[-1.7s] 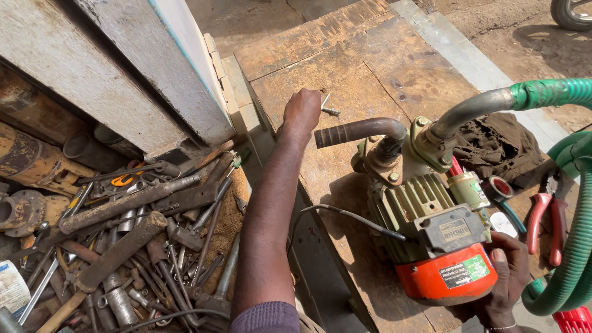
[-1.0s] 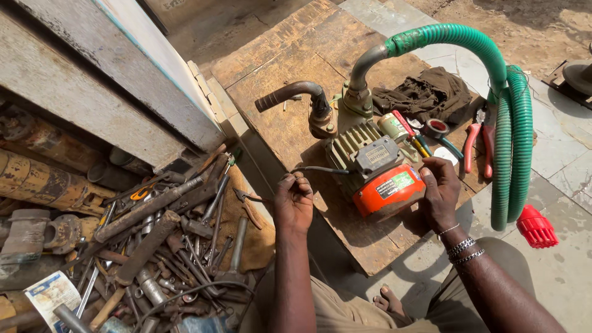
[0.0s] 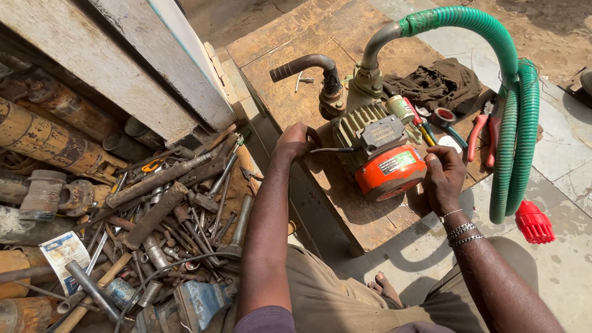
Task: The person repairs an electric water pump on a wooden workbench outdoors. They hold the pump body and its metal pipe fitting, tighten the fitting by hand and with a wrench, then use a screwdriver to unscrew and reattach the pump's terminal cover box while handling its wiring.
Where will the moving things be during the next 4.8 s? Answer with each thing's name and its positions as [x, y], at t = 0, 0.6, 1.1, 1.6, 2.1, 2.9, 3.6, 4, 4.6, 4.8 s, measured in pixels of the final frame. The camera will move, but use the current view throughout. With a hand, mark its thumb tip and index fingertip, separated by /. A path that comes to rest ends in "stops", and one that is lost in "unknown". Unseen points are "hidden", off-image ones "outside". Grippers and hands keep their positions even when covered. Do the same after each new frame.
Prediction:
grey terminal box cover: [383, 132] [383, 132] [383, 132] [383, 133] [364, 129] [383, 137] [382, 139] [384, 134] stops
small screw: hidden hidden [397, 191] [427, 163] [425, 163] [422, 164] [421, 134] [403, 130] [402, 134] [399, 134]
left hand: [315, 143]/[321, 137] [309, 137]/[308, 139] [395, 197]/[395, 195] [390, 155]/[367, 115] [368, 137]/[354, 113] [386, 146]/[373, 117] [385, 152]/[369, 124] [388, 147]/[373, 120] [388, 152]/[372, 123] [389, 152]/[372, 121]
right hand: [430, 155]/[429, 152] [442, 161]/[443, 155] [404, 203]/[404, 192] [435, 161]/[437, 156] [429, 164]/[432, 162] [425, 166]/[428, 162] [427, 139]/[428, 130] [409, 136]/[406, 126] [406, 139]/[407, 131] [404, 140]/[404, 130]

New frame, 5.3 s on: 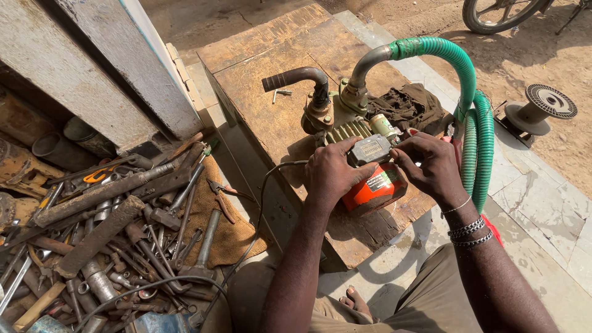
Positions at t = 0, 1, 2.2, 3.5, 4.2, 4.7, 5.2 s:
red-handled screwdriver: hidden [390, 131] [455, 91] [443, 89] [442, 94] [431, 97] [432, 93]
right hand: [393, 154]/[394, 153] [402, 141]/[403, 144] [425, 112]/[431, 97] [415, 111]/[422, 100] [414, 118]/[417, 111] [409, 124]/[410, 117] [405, 123]/[401, 111]

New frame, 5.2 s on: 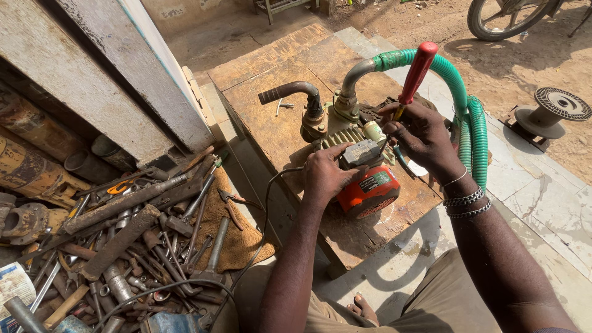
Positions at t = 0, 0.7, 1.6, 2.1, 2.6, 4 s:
red-handled screwdriver: [406, 99] [408, 103] [410, 106] [412, 106] [406, 103] [344, 150]
left hand: [367, 169]/[350, 144] [363, 171]/[351, 144] [363, 173]/[351, 144] [363, 172]/[351, 145] [367, 169]/[351, 143] [335, 160]/[334, 153]
right hand: [387, 128]/[383, 117] [384, 131]/[390, 114] [391, 135]/[387, 120] [394, 126]/[393, 114] [393, 124]/[391, 117] [349, 161]/[351, 148]

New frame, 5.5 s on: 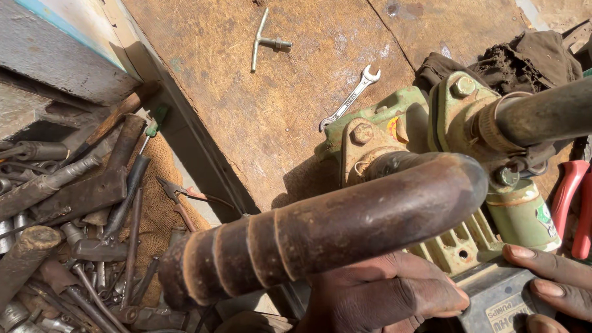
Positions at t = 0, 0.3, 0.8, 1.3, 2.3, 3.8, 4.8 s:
grey terminal box cover: [500, 303] [499, 308] outside [511, 325] [505, 321] stops
left hand: [456, 271]/[457, 248] outside/[458, 321] [445, 315]/[466, 313] [432, 288]/[441, 269] [436, 280]/[441, 267] [435, 288]/[439, 265] [513, 320]/[491, 284]
right hand: [517, 279]/[517, 256] [522, 288]/[524, 261] [528, 315]/[533, 283] outside outside outside outside

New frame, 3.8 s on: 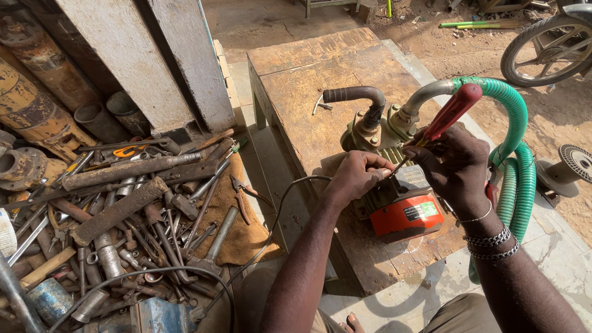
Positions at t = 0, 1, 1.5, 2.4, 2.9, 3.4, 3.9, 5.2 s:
red-handled screwdriver: [430, 136] [447, 121] [440, 115] [435, 115] [449, 126] [439, 123] [437, 119] [416, 168]
left hand: [388, 174]/[391, 170] [410, 166]/[403, 156] [409, 166]/[404, 153] [403, 159]/[406, 153] [414, 165]/[413, 163] [408, 163]/[411, 165] [389, 157]/[390, 158] [399, 166]/[407, 157]
right hand: [407, 151]/[418, 136] [412, 139]/[432, 129] [422, 135]/[427, 122] [422, 141]/[421, 127] [416, 144]/[412, 142] [411, 146]/[415, 143] [418, 143]/[415, 137] [415, 193]/[416, 185]

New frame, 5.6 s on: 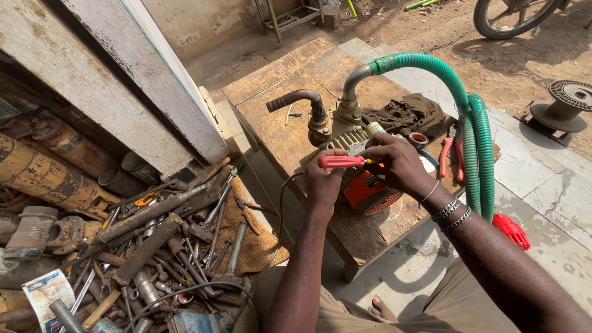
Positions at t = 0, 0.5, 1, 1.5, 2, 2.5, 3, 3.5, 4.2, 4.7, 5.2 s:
red-handled screwdriver: [355, 162] [361, 159] [359, 153] [377, 134] [381, 142] [384, 137] [394, 141] [439, 184] [501, 183] [373, 118] [365, 121]
left hand: [346, 162]/[341, 157] [351, 166]/[346, 163] [354, 170]/[352, 163] [351, 170]/[349, 163] [354, 169]/[349, 167] [351, 169]/[351, 174] [361, 176]/[359, 178] [360, 156]/[359, 159] [354, 172]/[351, 168] [356, 170]/[352, 171] [357, 171]/[353, 179]
right hand: [366, 170]/[360, 155] [364, 167]/[364, 158] [365, 165]/[365, 157] [372, 149]/[373, 153] [378, 151]/[383, 148] [381, 152]/[385, 154] [389, 156]/[392, 155] [429, 202]/[427, 199] [491, 195]/[479, 185] [362, 134]/[363, 123] [353, 138]/[360, 128]

